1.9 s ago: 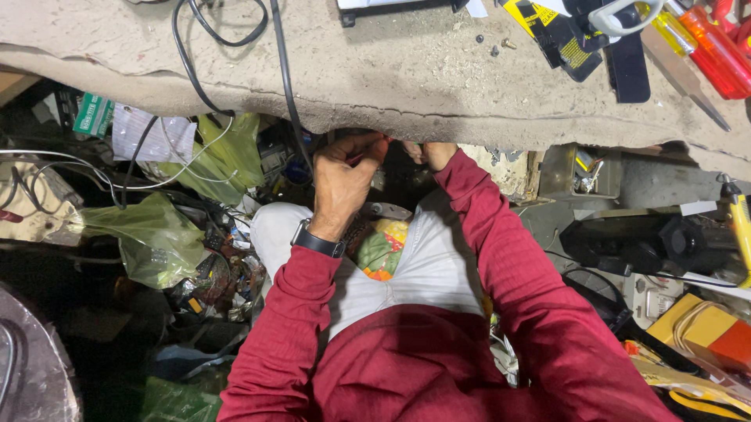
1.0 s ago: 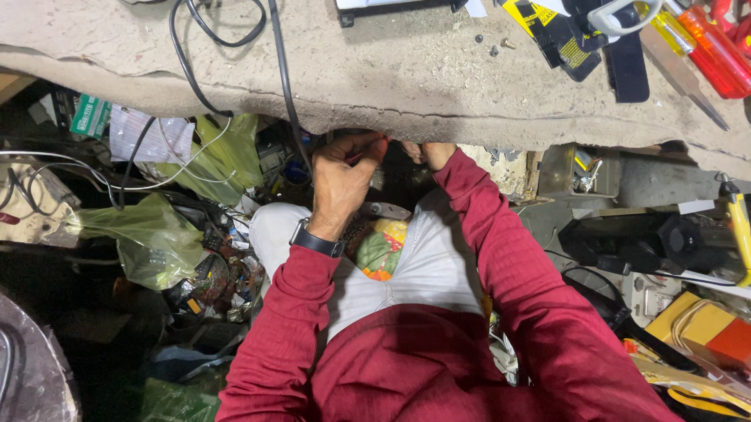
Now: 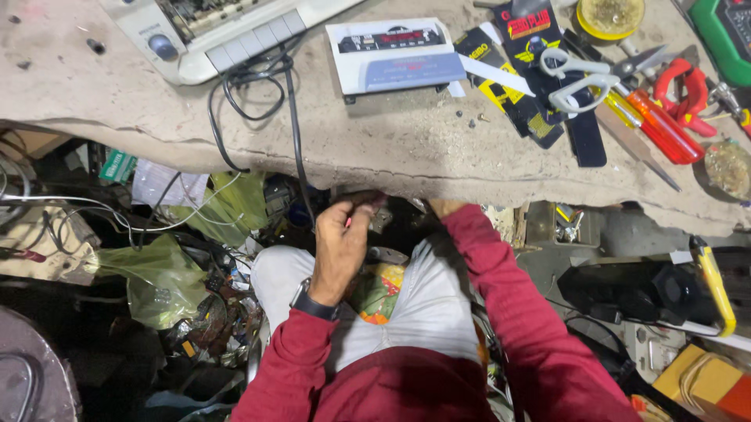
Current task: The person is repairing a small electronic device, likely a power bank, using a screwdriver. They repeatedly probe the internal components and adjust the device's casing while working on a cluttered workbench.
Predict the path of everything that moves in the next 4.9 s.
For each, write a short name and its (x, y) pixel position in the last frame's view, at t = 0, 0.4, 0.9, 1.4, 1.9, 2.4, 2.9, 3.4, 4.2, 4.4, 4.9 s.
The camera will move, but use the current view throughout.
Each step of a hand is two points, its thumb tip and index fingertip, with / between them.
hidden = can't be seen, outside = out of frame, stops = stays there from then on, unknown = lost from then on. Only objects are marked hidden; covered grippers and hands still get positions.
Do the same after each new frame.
small red screwdriver: (350, 219) (411, 258) (600, 184) (642, 140) (618, 63) (543, 15) (526, 29) (515, 27) (489, 28) (487, 30) (472, 25)
small white and blue device with black display panel: (394, 59) (394, 59) (394, 59) (407, 102) (413, 121) (412, 124) (411, 126) (413, 126) stops
left hand: (366, 207)/(375, 199) (421, 263)/(408, 209) (438, 72)/outside (396, 125)/outside (397, 129)/(409, 17) (395, 126)/(407, 53) (396, 127)/(401, 66) (395, 124)/(398, 64) stops
right hand: (433, 181)/(437, 168) (423, 267)/(426, 242) (554, 185)/(582, 171) (596, 137)/(629, 129) (574, 68)/(603, 62) (520, 27)/outside (507, 38)/outside (495, 40)/outside (476, 42)/outside (475, 46)/outside (464, 44)/outside

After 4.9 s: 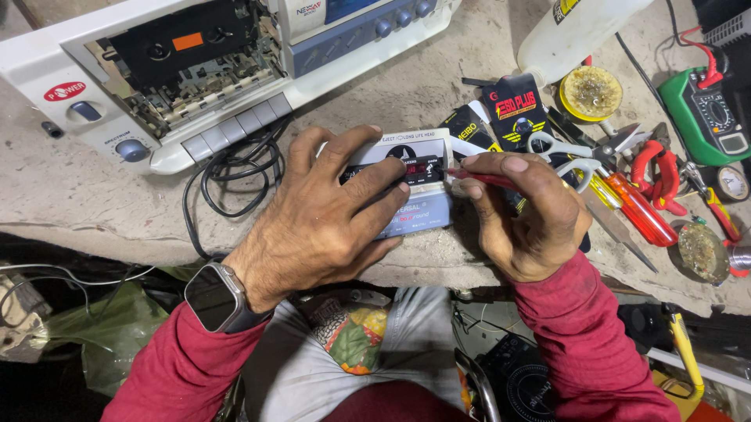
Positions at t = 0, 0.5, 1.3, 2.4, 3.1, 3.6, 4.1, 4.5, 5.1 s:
small white and blue device with black display panel: (399, 182) (399, 182) (400, 181) (399, 181) (399, 181) (399, 181) (398, 183) (399, 183) (402, 197)
left hand: (393, 242)/(401, 190) (393, 243)/(402, 190) (391, 244)/(401, 189) (390, 244)/(401, 189) (390, 245)/(400, 187) (390, 244)/(400, 188) (389, 243)/(398, 190) (388, 243)/(399, 190) (399, 261)/(416, 173)
right hand: (473, 179)/(517, 160) (474, 178)/(513, 152) (491, 179)/(513, 154) (475, 172)/(514, 145) (481, 174)/(505, 145) (472, 180)/(511, 151) (469, 179)/(500, 153) (471, 182)/(504, 158) (484, 186)/(517, 161)

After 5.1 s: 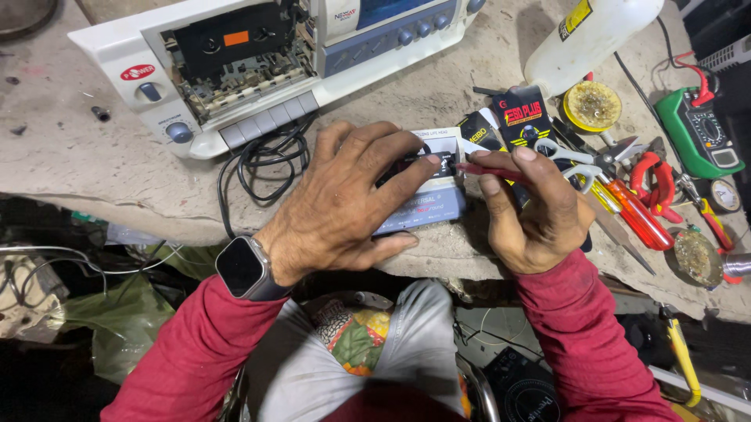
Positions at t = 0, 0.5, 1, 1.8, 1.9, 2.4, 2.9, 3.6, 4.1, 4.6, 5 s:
small red screwdriver: (493, 171) (503, 184) (503, 203) (498, 197) (494, 195) (478, 191) (485, 199) (499, 202) (490, 202) (513, 210) (495, 201)
small white and blue device with black display panel: (417, 184) (432, 183) (436, 199) (446, 196) (447, 196) (448, 198) (448, 195) stops
left hand: (412, 244)/(431, 160) (451, 216)/(435, 113) (444, 199)/(440, 151) (446, 189)/(450, 177) (442, 191)/(445, 179) (439, 198)/(434, 185) (437, 195)/(437, 175) (437, 192)/(440, 171) (438, 193)/(439, 172) (438, 194)/(441, 171) (436, 196)/(444, 168)
right hand: (492, 175)/(524, 147) (506, 181)/(537, 159) (518, 215)/(540, 199) (511, 215)/(516, 197) (516, 218)/(513, 198) (491, 213)/(514, 207) (487, 238)/(510, 193) (529, 220)/(529, 209) (545, 246)/(515, 214) (555, 244)/(549, 220) (543, 244)/(524, 214)

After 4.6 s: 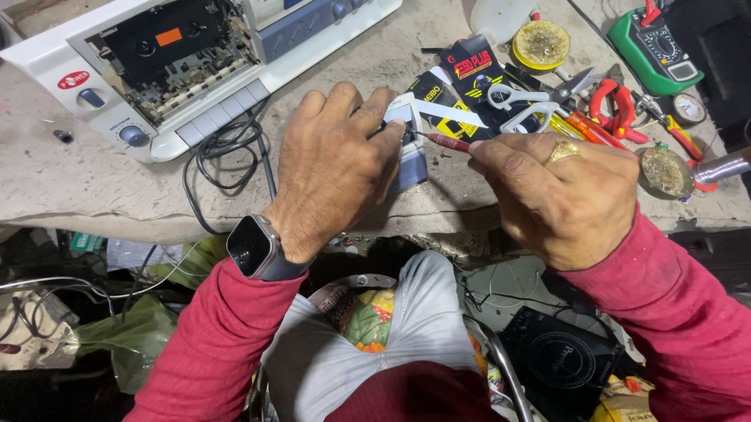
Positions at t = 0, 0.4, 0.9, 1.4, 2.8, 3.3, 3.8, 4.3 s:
small red screwdriver: (451, 143) (440, 143) (441, 140) (432, 137) (560, 215) (560, 257) (550, 247) (495, 257)
small white and blue device with black display panel: (405, 150) (405, 149) (405, 148) (405, 146) (395, 145) (362, 145) stops
left hand: (393, 149)/(391, 127) (392, 152)/(394, 123) (394, 150)/(393, 122) (395, 149)/(394, 121) (384, 139)/(383, 116) (350, 78)/(344, 36) (318, 81)/(320, 13) (321, 83)/(328, 29)
right hand: (498, 168)/(479, 142) (494, 175)/(465, 147) (488, 165)/(461, 137) (444, 152)/(454, 137) (564, 220)/(589, 217) (576, 256)/(584, 257) (585, 212)/(574, 197) (501, 221)/(479, 201)

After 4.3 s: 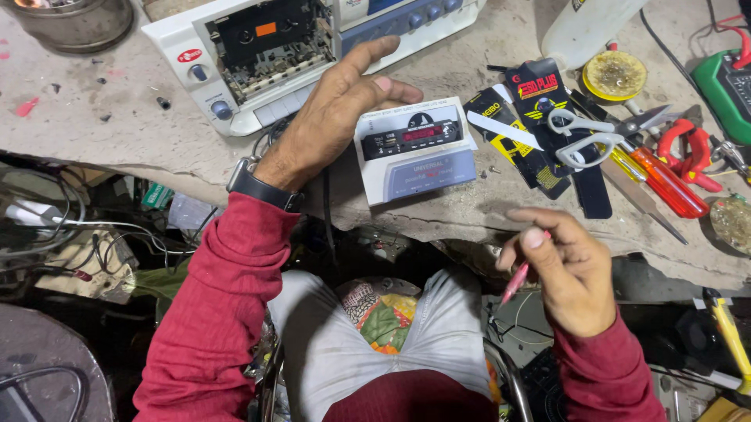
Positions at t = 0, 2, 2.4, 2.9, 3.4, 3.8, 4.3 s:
small red screwdriver: (521, 273) (365, 312) (389, 297) (420, 286) (432, 271) (422, 272) (422, 265)
green lighter: hidden hidden (467, 249) (450, 258) (453, 245) (449, 239) (447, 230)
left hand: (384, 86)/(397, 42) (356, 325)/(368, 310) (383, 304)/(388, 300) (417, 294)/(415, 286) (432, 275)/(431, 267) (432, 267)/(432, 261) (431, 259)/(432, 252)
right hand: (531, 238)/(513, 217) (487, 179)/(489, 170) (478, 242)/(459, 245) (459, 243)/(447, 267) (461, 223)/(447, 240) (454, 221)/(444, 240) (458, 218)/(444, 219)

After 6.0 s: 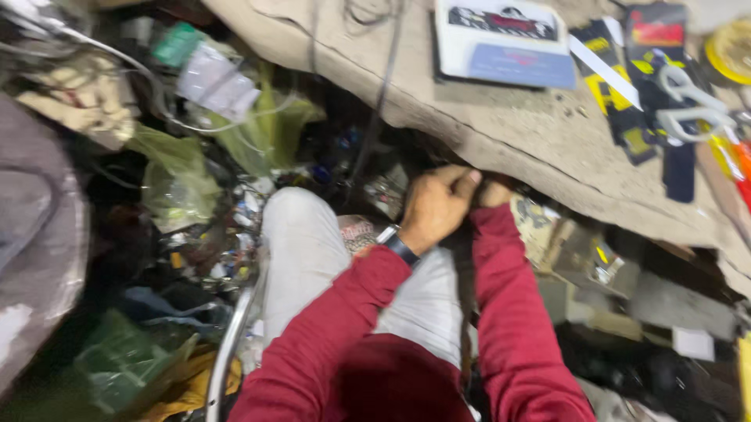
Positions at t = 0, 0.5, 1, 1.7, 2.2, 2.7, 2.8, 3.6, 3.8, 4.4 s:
left hand: (479, 174)/(474, 176) (482, 179)/(477, 178) (501, 195)/(502, 196) (497, 196)/(491, 199) stops
right hand: (505, 160)/(493, 145) (508, 154)/(488, 140) (520, 178)/(495, 175) stops

